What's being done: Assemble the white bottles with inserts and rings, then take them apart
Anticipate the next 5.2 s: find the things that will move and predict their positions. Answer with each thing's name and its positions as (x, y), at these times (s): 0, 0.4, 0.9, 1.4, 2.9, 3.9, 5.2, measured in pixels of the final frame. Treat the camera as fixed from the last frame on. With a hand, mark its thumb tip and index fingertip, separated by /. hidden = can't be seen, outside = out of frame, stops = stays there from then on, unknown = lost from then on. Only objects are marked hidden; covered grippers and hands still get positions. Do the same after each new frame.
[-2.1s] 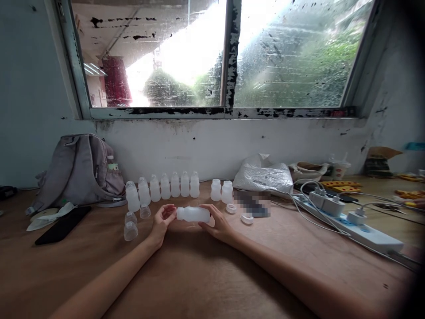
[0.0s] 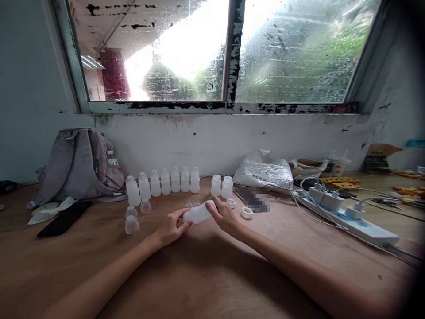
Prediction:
white baby bottle: (201, 213) (201, 214) (199, 216) (208, 209) (206, 225) (208, 230) (194, 234)
white screw ring with teat: (187, 217) (187, 217) (185, 219) (194, 207) (187, 230) (190, 237) (194, 216)
clear dome cap: (131, 225) (131, 225) (131, 225) (150, 217) (177, 232) (182, 239) (194, 212)
left hand: (192, 224)/(193, 209) (194, 227)/(197, 216) (186, 224)/(188, 210) (145, 223)/(144, 215) (182, 239)/(182, 225) (189, 250)/(186, 234) (192, 243)/(191, 225)
right hand: (208, 203)/(209, 207) (210, 209)/(208, 205) (210, 205)/(210, 213) (218, 203)/(215, 206) (213, 211)/(211, 222) (218, 212)/(219, 224) (195, 253)/(195, 239)

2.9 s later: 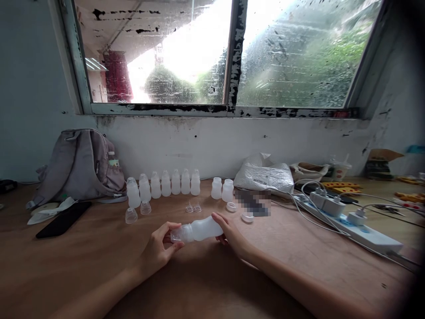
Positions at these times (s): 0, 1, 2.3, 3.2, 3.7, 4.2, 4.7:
white baby bottle: (206, 229) (208, 234) (194, 237) (202, 189) (206, 186) stops
white screw ring with teat: (187, 233) (189, 241) (194, 219) (204, 178) stops
clear dome cap: (177, 235) (181, 242) (194, 214) (205, 173) stops
left hand: (182, 242)/(182, 228) (189, 254)/(186, 237) (192, 247)/(191, 229) (187, 254)/(190, 239) (187, 254)/(191, 240) (191, 211)/(189, 204) (193, 212)/(194, 208)
right hand: (213, 214)/(212, 225) (218, 216)/(219, 228) (195, 257)/(195, 242) (202, 179)/(204, 172) (205, 176)/(207, 172) (208, 176)/(210, 171) (225, 208)/(224, 207)

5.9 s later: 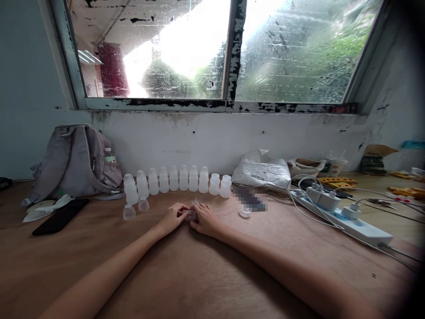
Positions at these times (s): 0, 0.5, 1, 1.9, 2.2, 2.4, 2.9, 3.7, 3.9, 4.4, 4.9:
white baby bottle: (214, 184) (214, 184) (214, 184) (214, 184) (214, 184) (214, 184) (214, 184) (214, 183) (215, 183) (208, 202) (190, 210)
white screw ring: (193, 214) (190, 214) (195, 208) (192, 205) (193, 205) (193, 204) (192, 203) (184, 203) (184, 202) (183, 202) (179, 200)
clear silicone teat: (188, 214) (187, 214) (192, 209) (191, 206) (191, 206) (192, 206) (189, 204) (180, 204) (180, 203) (179, 203) hidden
left hand: (189, 212)/(190, 210) (188, 210)/(187, 212) (191, 205)/(193, 205) (192, 207)/(194, 204) (193, 209)/(194, 205) (193, 208)/(194, 204) (190, 204)/(190, 203) (182, 202)/(183, 203) (180, 200)/(183, 205) (180, 200)/(183, 206) (177, 198)/(178, 202)
right hand: (191, 222)/(190, 212) (189, 224)/(189, 215) (197, 211)/(194, 207) (195, 210)/(195, 205) (196, 209)/(195, 205) (195, 209)/(195, 204) (189, 205)/(193, 207) (210, 190)/(212, 179) (213, 184)/(213, 176) (205, 189)/(207, 185) (191, 215)/(189, 198)

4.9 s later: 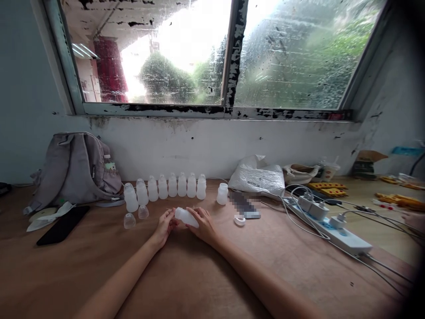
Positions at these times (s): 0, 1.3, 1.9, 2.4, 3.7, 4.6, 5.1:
white baby bottle: (188, 218) (186, 221) (188, 219) (188, 219) (189, 221) (194, 221) (198, 215)
white screw ring: (177, 214) (176, 218) (178, 215) (178, 217) (179, 218) (183, 210) (189, 204)
clear silicone teat: hidden hidden hidden hidden hidden (179, 204) (186, 198)
clear dome cap: (143, 212) (143, 212) (143, 212) (143, 212) (143, 212) (143, 212) (153, 209)
left hand: (176, 210)/(177, 213) (175, 211)/(176, 220) (177, 213)/(177, 213) (175, 215)/(174, 209) (178, 215)/(181, 214) (173, 214)/(174, 206) (151, 217)/(159, 205)
right hand: (189, 225)/(188, 208) (187, 228)/(186, 215) (188, 226)/(187, 212) (189, 228)/(187, 213) (187, 229)/(186, 214) (192, 217)/(189, 216) (198, 209)/(192, 212)

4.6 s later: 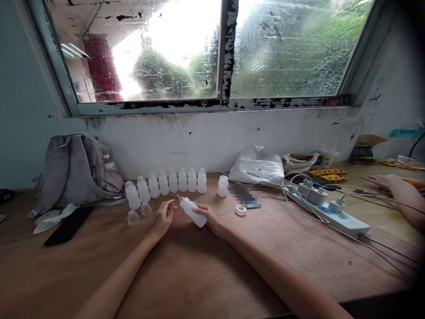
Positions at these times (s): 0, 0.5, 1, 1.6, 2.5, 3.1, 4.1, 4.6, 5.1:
white baby bottle: (196, 214) (200, 208) (197, 213) (194, 218) (195, 221) (198, 225) (187, 230) (204, 196) (210, 191)
white screw ring: (185, 203) (190, 198) (184, 205) (180, 213) (181, 218) (183, 225) (172, 225) (204, 182) (210, 182)
clear silicone teat: (180, 198) (187, 192) (178, 202) (174, 210) hidden hidden hidden hidden hidden
clear dome cap: (146, 209) (156, 205) (166, 201) (174, 210) (173, 217) (176, 226) (167, 223) (204, 178) (210, 178)
left hand: (175, 207)/(175, 200) (154, 212)/(161, 200) (162, 203)/(163, 199) (169, 208)/(172, 203) (177, 224)/(177, 212) (181, 233)/(182, 220) (164, 216)/(168, 216) (160, 203)/(166, 203) (168, 206)/(173, 209)
right hand: (194, 209)/(191, 209) (199, 202)/(193, 205) (196, 207)/(193, 209) (192, 214)/(188, 212) (195, 209)/(191, 215) (196, 212)/(193, 218) (189, 218)/(187, 227) (203, 198)/(201, 191) (211, 202)/(214, 195)

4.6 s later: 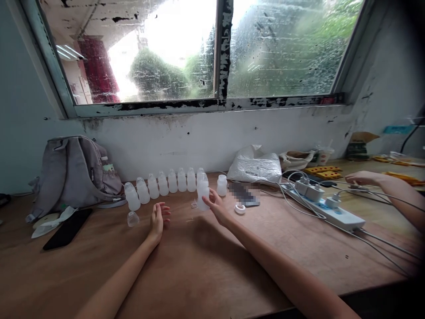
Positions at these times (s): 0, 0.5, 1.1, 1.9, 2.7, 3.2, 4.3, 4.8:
white baby bottle: (203, 195) (209, 190) (211, 185) stops
white screw ring: (203, 182) (209, 181) (211, 177) stops
clear dome cap: (203, 177) (209, 178) (212, 174) stops
white screw ring: (240, 208) (240, 208) (240, 208) (240, 208) (241, 208) (206, 208) (197, 216) (202, 218)
clear silicone teat: (195, 205) (195, 205) (195, 205) (195, 205) (196, 206) (196, 221) (193, 217) (199, 218)
left hand: (160, 204)/(165, 204) (168, 207)/(173, 209) (173, 209)/(176, 213) (187, 225)/(189, 226) (198, 206)/(196, 205) (197, 223)/(197, 211) (192, 211)/(192, 213) (198, 213)/(199, 214)
right hand: (203, 198)/(200, 190) (210, 202)/(213, 194) (210, 195)/(216, 192) (209, 195)/(211, 196) (232, 214)/(231, 212) (213, 212)/(208, 209) (201, 219)/(195, 212) (201, 215)/(203, 216)

